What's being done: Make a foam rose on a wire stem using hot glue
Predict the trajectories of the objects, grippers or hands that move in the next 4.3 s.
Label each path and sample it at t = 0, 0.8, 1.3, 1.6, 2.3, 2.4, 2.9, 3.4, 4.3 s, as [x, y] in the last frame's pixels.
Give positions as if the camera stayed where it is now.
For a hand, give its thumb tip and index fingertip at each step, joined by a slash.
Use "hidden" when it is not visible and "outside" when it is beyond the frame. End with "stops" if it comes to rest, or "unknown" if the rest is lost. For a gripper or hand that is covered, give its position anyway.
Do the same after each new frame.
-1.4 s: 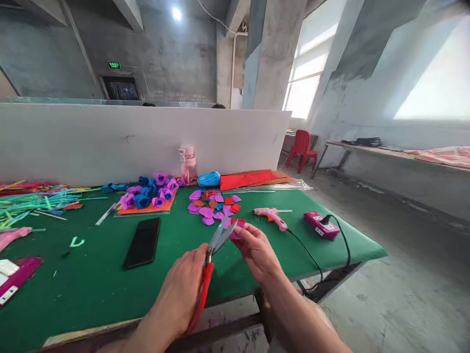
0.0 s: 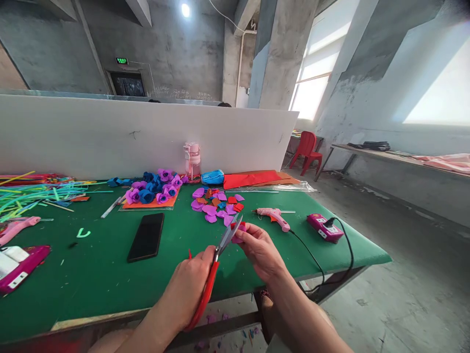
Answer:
scissors with red and yellow handles: [215, 259] [199, 242] [195, 239] [199, 243] [215, 259] [216, 259] [216, 259] [217, 259] [204, 246]
purple and red foam petal stack: [239, 228] [221, 254] [219, 244] [226, 239] [242, 227] [242, 227] [243, 226] [244, 228] [231, 243]
left hand: [207, 266]/[214, 263] [217, 253]/[213, 235] [214, 246]/[208, 231] [210, 247]/[210, 233] [207, 263]/[215, 254] [209, 263]/[215, 256] [206, 266]/[214, 257] [205, 268]/[213, 263] [217, 251]/[215, 239]
right hand: [236, 231]/[239, 235] [215, 259]/[218, 263] [216, 248]/[216, 248] [223, 239]/[223, 240] [239, 228]/[239, 229] [239, 228]/[238, 228] [238, 227]/[238, 228] [240, 228]/[239, 229] [224, 247]/[225, 249]

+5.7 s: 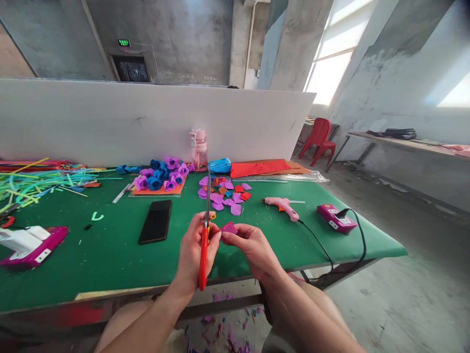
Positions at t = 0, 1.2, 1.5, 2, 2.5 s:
scissors with red and yellow handles: [206, 227] [226, 243] [226, 244] [225, 247] [206, 226]
purple and red foam petal stack: [229, 229] [253, 212] [252, 213] [253, 213] [239, 224]
left hand: [221, 231]/[214, 218] [215, 250]/[224, 242] [216, 249]/[224, 244] [220, 256]/[226, 253] [222, 235]/[216, 219]
right hand: [224, 233]/[223, 235] [247, 215]/[245, 214] [247, 216]/[245, 214] [249, 216]/[247, 218] [235, 227]/[235, 229]

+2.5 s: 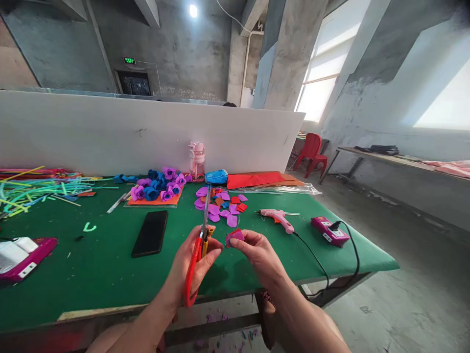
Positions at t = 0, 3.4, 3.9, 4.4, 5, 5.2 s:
scissors with red and yellow handles: [203, 237] hidden hidden hidden [220, 278] [218, 275]
purple and red foam petal stack: [235, 236] [255, 225] [254, 226] [255, 225] [252, 226] [250, 227]
right hand: [231, 239]/[231, 241] [258, 225]/[257, 224] [259, 225]/[257, 225] [259, 224]/[259, 225] [257, 225]/[255, 226] [254, 225]/[254, 229]

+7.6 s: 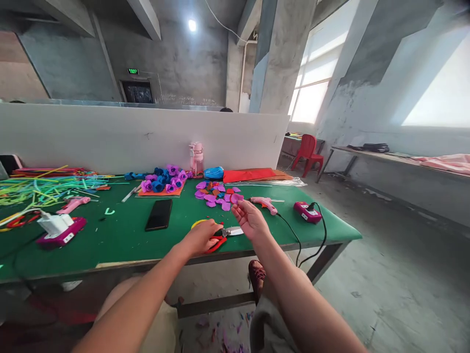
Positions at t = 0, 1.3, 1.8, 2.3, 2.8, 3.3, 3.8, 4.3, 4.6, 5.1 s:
scissors with red and yellow handles: [219, 233] [212, 208] stops
purple and red foam petal stack: [236, 199] [248, 202] [248, 204] [248, 203] [248, 203] [250, 203] [248, 205] [230, 210] [218, 219] [213, 233]
left hand: [218, 240]/[224, 230] [206, 220]/[217, 219] [207, 222]/[220, 220] [212, 226]/[226, 225] [197, 240]/[211, 225] [227, 267]/[232, 244] [233, 261]/[241, 252] [212, 221]/[216, 228] [215, 216]/[215, 217] [216, 226]/[213, 228]
right hand: [240, 200]/[245, 201] [251, 206]/[253, 205] [252, 205]/[254, 205] [249, 205]/[252, 205] [250, 205]/[252, 205] [251, 206]/[253, 205] [249, 207]/[253, 206] [233, 214]/[235, 214] [220, 222]/[222, 223] [214, 226]/[215, 231]

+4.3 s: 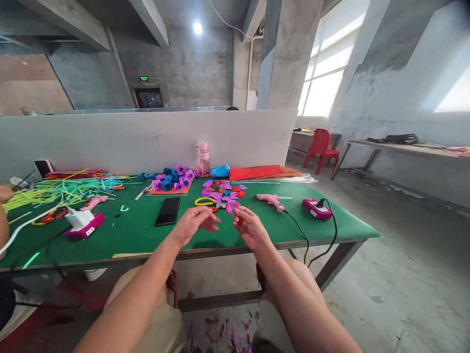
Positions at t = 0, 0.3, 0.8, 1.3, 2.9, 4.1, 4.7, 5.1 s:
scissors with red and yellow handles: [216, 204] [216, 204] [216, 204] [216, 204] [231, 181] [133, 218] stops
purple and red foam petal stack: [233, 206] [221, 215] [217, 228] [221, 187] hidden hidden hidden hidden
left hand: [214, 215]/[219, 223] [217, 212]/[219, 212] [219, 221]/[216, 223] [220, 186]/[218, 186] [227, 189]/[226, 188] [169, 205]/[171, 206] [250, 196]/[248, 193] [250, 197]/[248, 196]
right hand: [236, 209]/[238, 210] [223, 217]/[225, 218] [217, 221]/[219, 226] [219, 218]/[216, 227] [234, 204]/[229, 213] [258, 185]/[252, 189] [287, 182]/[281, 183] [300, 184]/[293, 186]

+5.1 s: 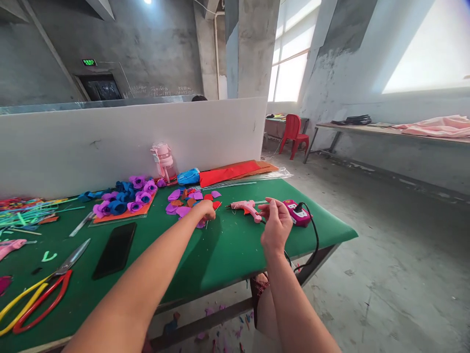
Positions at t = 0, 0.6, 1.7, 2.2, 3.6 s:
thin wire stem: [207, 222] [168, 231] hidden hidden hidden
left hand: [222, 211]/[220, 209] [172, 253]/[172, 248] [163, 262]/[168, 259] [166, 263]/[171, 261] [166, 268]/[172, 267]
right hand: [274, 200]/[266, 200] [213, 214]/[212, 207] [188, 213]/[192, 207] [205, 216]/[203, 214] [206, 206]/[207, 202]

